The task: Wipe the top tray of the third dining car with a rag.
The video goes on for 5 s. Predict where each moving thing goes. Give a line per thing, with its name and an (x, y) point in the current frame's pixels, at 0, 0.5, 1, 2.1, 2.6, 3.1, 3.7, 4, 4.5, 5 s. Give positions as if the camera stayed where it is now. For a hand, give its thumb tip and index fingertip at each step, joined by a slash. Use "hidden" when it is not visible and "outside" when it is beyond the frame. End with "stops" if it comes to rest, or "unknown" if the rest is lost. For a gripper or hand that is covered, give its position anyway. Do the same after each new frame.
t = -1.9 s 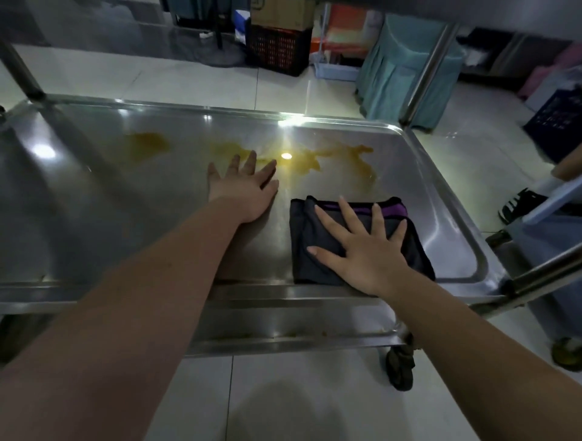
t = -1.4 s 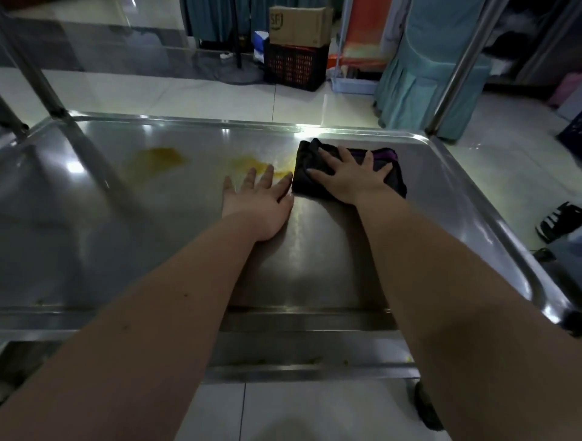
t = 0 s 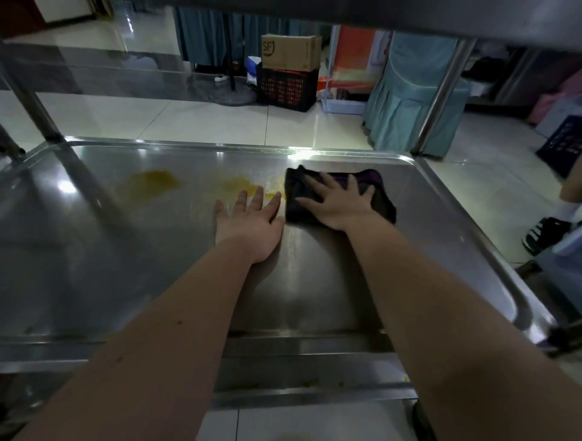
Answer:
dark gray and purple rag: (339, 197) (378, 221) (348, 228) (444, 263) (462, 282) (460, 283) (263, 284) (396, 283) (250, 287) (239, 194)
left hand: (280, 213)/(278, 189) (275, 213)/(276, 191) (273, 214)/(273, 191) (275, 214)/(275, 192) (276, 214)/(276, 193) (217, 231)/(216, 203) (197, 223)/(202, 201) (202, 223)/(205, 202) (173, 213)/(175, 192) (171, 213)/(173, 190)
right hand: (300, 199)/(309, 176) (342, 228)/(348, 200) (299, 214)/(314, 185) (395, 244)/(403, 216) (408, 268)/(415, 230) (406, 267)/(413, 231) (201, 283)/(227, 233) (342, 266)/(361, 228) (176, 290)/(210, 235) (181, 188)/(208, 165)

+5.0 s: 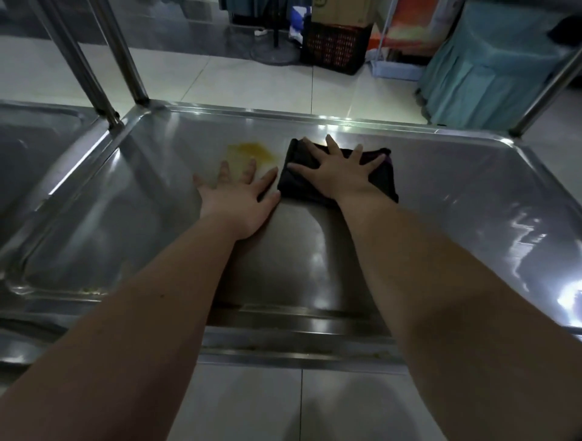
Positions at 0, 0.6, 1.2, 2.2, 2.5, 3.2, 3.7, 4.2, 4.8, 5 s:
dark gray and purple rag: (338, 174) (357, 259) (414, 175) (339, 209) (423, 225) (464, 281) (339, 281) (279, 282) (270, 196) (259, 266)
left hand: (278, 190)/(274, 166) (274, 188)/(272, 165) (276, 185)/(272, 161) (270, 183)/(271, 162) (275, 186)/(273, 166) (277, 192)/(274, 171) (234, 197)/(236, 171) (185, 204)/(184, 178) stops
right hand: (286, 165)/(304, 140) (303, 243)/(313, 200) (371, 165)/(386, 145) (285, 208)/(299, 175) (376, 214)/(392, 185) (406, 263)/(421, 223) (273, 279)/(295, 227) (203, 285)/(228, 228) (210, 193)/(231, 162) (189, 271)/(211, 219)

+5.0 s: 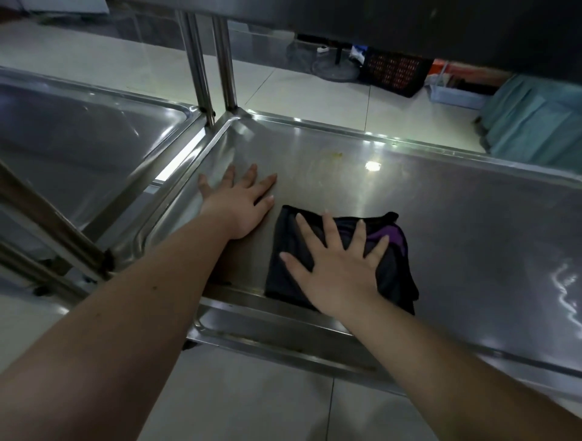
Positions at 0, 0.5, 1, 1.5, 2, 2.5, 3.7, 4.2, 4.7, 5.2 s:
dark gray and purple rag: (342, 260) (337, 177) (341, 203) (406, 187) (407, 206) (390, 239) (323, 258) (325, 257) (289, 189) (259, 230)
left hand: (271, 194)/(273, 170) (272, 192)/(274, 169) (271, 193)/(274, 171) (273, 193)/(273, 170) (273, 194)/(275, 170) (274, 196)/(275, 173) (267, 186)/(273, 168) (375, 259)/(352, 214) (328, 189)/(311, 159) (300, 239)/(283, 198)
right hand: (283, 254)/(302, 212) (293, 166)/(311, 148) (295, 187)/(313, 164) (364, 172)/(382, 158) (362, 195)/(377, 173) (344, 230)/(360, 197) (280, 255)/(304, 213) (372, 219)/(367, 200) (346, 229)/(349, 199) (344, 230)/(346, 201)

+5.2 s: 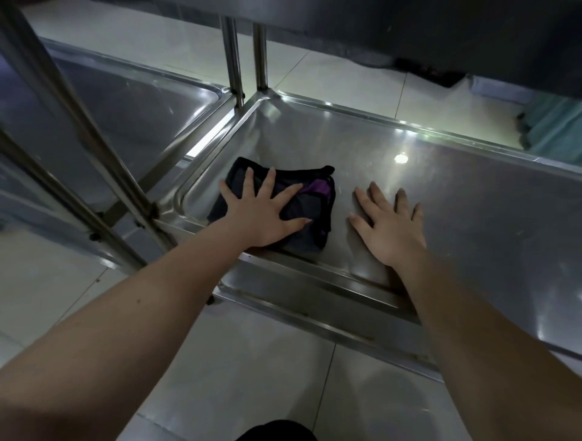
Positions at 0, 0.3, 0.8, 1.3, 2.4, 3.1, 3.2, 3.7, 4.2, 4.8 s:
dark gray and purple rag: (275, 206) (275, 202) (254, 201) (245, 202) (252, 173) (267, 153) (281, 146) (276, 143) (330, 154) (294, 182)
left hand: (310, 216)/(299, 178) (319, 184)/(306, 157) (302, 205)/(290, 172) (292, 209)/(280, 173) (289, 183)/(281, 152) (308, 156)/(293, 132) (325, 146)/(308, 124) (316, 145)/(300, 125) (371, 164)/(356, 140) (337, 196)/(323, 165)
right hand: (352, 212)/(358, 186) (352, 212)/(358, 186) (349, 213)/(351, 188) (314, 177)/(319, 160) (315, 180)/(322, 158) (336, 217)/(344, 184) stops

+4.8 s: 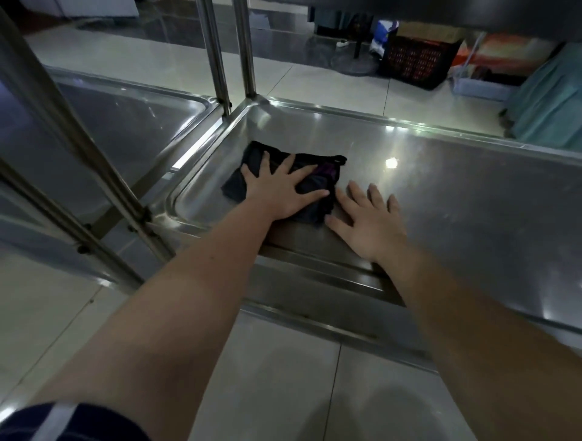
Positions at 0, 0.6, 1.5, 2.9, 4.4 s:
dark gray and purple rag: (285, 184) (309, 208) (341, 223) (340, 205) (508, 317)
left hand: (328, 193)/(313, 165) (359, 221)/(336, 188) (407, 233)/(376, 196) (331, 234)/(327, 215) (491, 306)/(491, 295)
right hand: (325, 215)/(335, 185) (393, 214)/(398, 189) (420, 206)/(415, 190) (368, 230)/(367, 218) (532, 319)/(534, 308)

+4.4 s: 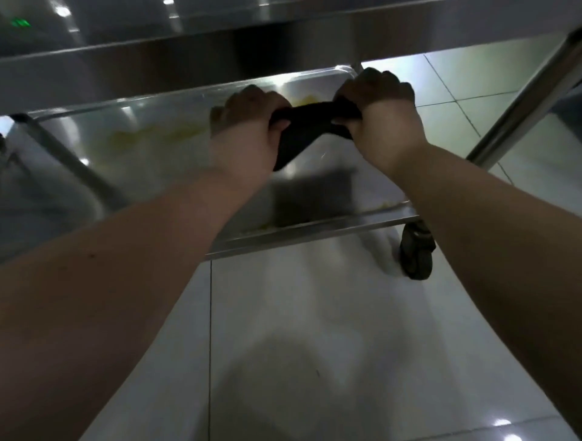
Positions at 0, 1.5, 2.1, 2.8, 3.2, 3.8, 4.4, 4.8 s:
dark gray and purple rag: (314, 125) (361, 150) (356, 124) (343, 122) (282, 137) (294, 165) (282, 131) (288, 155)
left hand: (279, 116)/(280, 104) (240, 172)/(233, 148) (241, 172)/(225, 150) (237, 176)/(223, 152) stops
right hand: (341, 112)/(342, 99) (319, 141)/(332, 120) (317, 118)/(330, 99) (301, 120)/(315, 101) (248, 149)/(252, 125) (253, 167)/(257, 142) (240, 142)/(252, 117) (250, 172)/(258, 143)

